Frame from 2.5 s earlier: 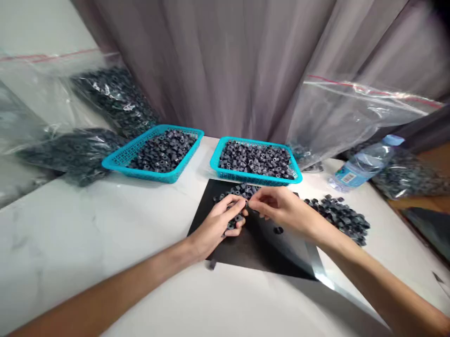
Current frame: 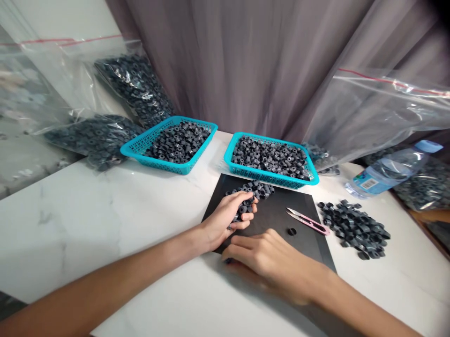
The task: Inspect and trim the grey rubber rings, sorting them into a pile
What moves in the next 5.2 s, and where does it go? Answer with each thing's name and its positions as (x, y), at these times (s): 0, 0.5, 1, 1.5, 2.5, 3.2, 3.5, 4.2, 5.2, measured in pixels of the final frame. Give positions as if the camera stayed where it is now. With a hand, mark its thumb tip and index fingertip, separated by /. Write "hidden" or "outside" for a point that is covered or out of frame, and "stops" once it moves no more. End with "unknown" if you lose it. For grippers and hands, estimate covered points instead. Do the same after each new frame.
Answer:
handful of grey rubber rings: (243, 208) (246, 213) (244, 224) (255, 232) (248, 229) (242, 237) (247, 231) (255, 241) (246, 232)
grey rubber ring: (228, 260) (259, 209) hidden hidden hidden hidden hidden hidden hidden
left hand: (256, 195)/(257, 202) (258, 199)/(258, 205) (258, 206)/(262, 211) (270, 216)/(267, 232) (263, 216)/(259, 226) (258, 214)/(256, 219) (257, 210)/(263, 219) (270, 225)/(271, 244) (256, 212)/(260, 226)
right hand: (234, 264)/(227, 262) (265, 215)/(262, 208) (259, 219)/(248, 213) (261, 204)/(254, 199) (263, 216)/(263, 219) (249, 238)/(242, 238) (263, 203)/(256, 206) (256, 205)/(254, 208) (267, 195)/(262, 188)

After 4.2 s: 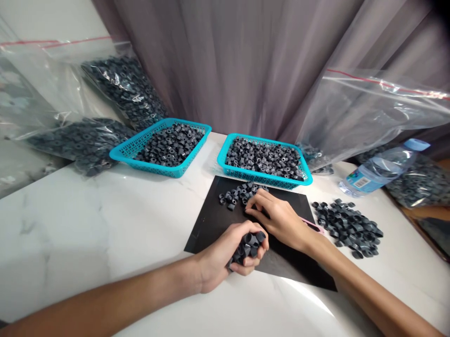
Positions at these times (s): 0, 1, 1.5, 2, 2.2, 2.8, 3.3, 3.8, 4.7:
handful of grey rubber rings: (248, 246) (240, 237) (249, 245) (236, 234) (241, 233) (241, 235) (240, 233) (237, 233) (241, 233)
left hand: (264, 230)/(264, 249) (250, 215)/(254, 230) (264, 227)/(262, 246) (248, 215)/(252, 226) (250, 216)/(253, 228) (254, 217)/(256, 232) (256, 216)/(257, 231) (251, 215)/(250, 227) (255, 213)/(254, 225)
right hand: (250, 208)/(249, 211) (261, 198)/(255, 191) (250, 208)/(246, 209) (251, 225)/(252, 230) (254, 224)/(255, 229) (262, 201)/(265, 205) (269, 198)/(270, 198) (252, 228)/(247, 227) (251, 233)/(249, 222)

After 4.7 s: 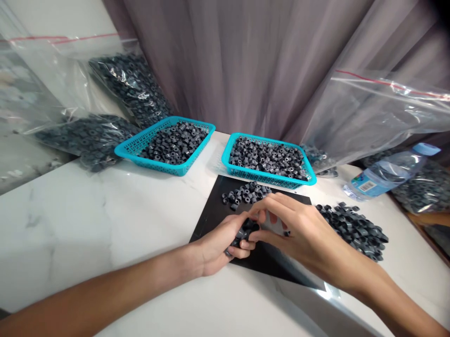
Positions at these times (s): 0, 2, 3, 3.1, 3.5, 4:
small pile of grey rubber rings: (245, 195) (245, 195) (245, 195) (245, 195) (249, 182) (247, 190)
left hand: (258, 213)/(257, 225) (367, 102)/(369, 99) (382, 103)/(372, 107) (419, 73)/(401, 87) (262, 182)/(261, 183) (252, 203)/(253, 176)
right hand: (254, 233)/(252, 221) (220, 222)/(227, 218) (225, 225)/(232, 221) (226, 226)/(233, 223) (259, 198)/(259, 199) (253, 198)/(252, 178)

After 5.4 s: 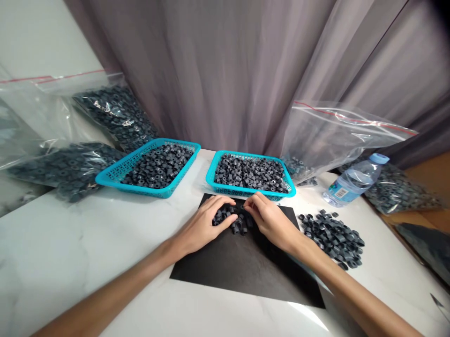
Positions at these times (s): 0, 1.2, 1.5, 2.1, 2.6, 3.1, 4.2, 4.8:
small pile of grey rubber rings: (233, 219) (224, 219) stops
grey rubber ring: hidden (238, 219) (241, 222) (237, 221) (241, 216) (245, 218) (242, 230) (215, 235)
left hand: (235, 217)/(238, 207) (235, 224)/(237, 218) (237, 225)/(237, 222) (236, 226)/(239, 216) (235, 220)/(237, 212) (236, 222)/(239, 215) (239, 222)/(250, 226) (234, 217)/(232, 233)
right hand: (247, 207)/(246, 211) (246, 224)/(240, 218) (245, 226)/(238, 220) (246, 224)/(243, 223) (252, 219)/(244, 213) (250, 222)/(246, 217) (247, 233)/(243, 227) (247, 237)/(243, 232)

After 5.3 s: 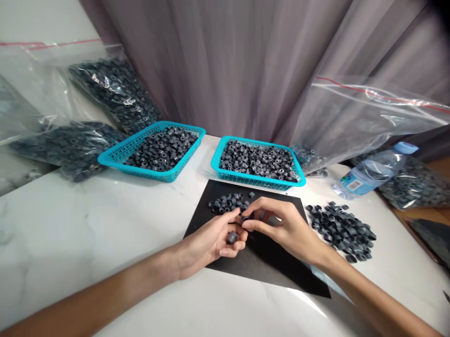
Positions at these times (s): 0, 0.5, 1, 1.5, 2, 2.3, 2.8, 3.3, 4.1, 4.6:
left hand: (243, 209)/(249, 228) (244, 211)/(249, 226) (248, 210)/(251, 222) (240, 206)/(252, 217) (240, 211)/(247, 227) (239, 217)/(246, 233) (234, 214)/(241, 229) (238, 212)/(247, 230) (246, 212)/(251, 220) (246, 215)/(251, 215)
right hand: (245, 223)/(243, 218) (252, 212)/(248, 211) (256, 210)/(252, 208) (251, 222)/(248, 222) (260, 207)/(247, 197) (261, 201)/(250, 198) (256, 215)/(240, 214) (255, 209)/(253, 207) (251, 211)/(255, 210) (255, 208)/(259, 207)

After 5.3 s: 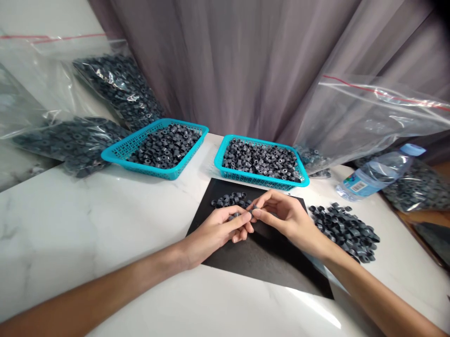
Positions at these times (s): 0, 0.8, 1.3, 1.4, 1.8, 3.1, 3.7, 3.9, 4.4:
handful of grey rubber rings: (235, 221) (240, 229) (238, 226) (237, 227) (236, 229) (236, 237) (228, 222) (225, 217) hidden
left hand: (254, 213)/(253, 227) (249, 209)/(258, 223) (248, 214)/(256, 225) (248, 214)/(253, 224) (243, 215)/(251, 228) (250, 205)/(254, 238) (245, 202)/(225, 223) (242, 197)/(233, 218) (243, 204)/(238, 223)
right hand: (256, 213)/(259, 210) (258, 209)/(263, 208) (255, 214)/(260, 212) (252, 220)/(255, 218) (259, 216)/(258, 215) (259, 217)/(254, 221) (251, 217)/(248, 207) (254, 213)/(250, 215) (255, 218)/(248, 218)

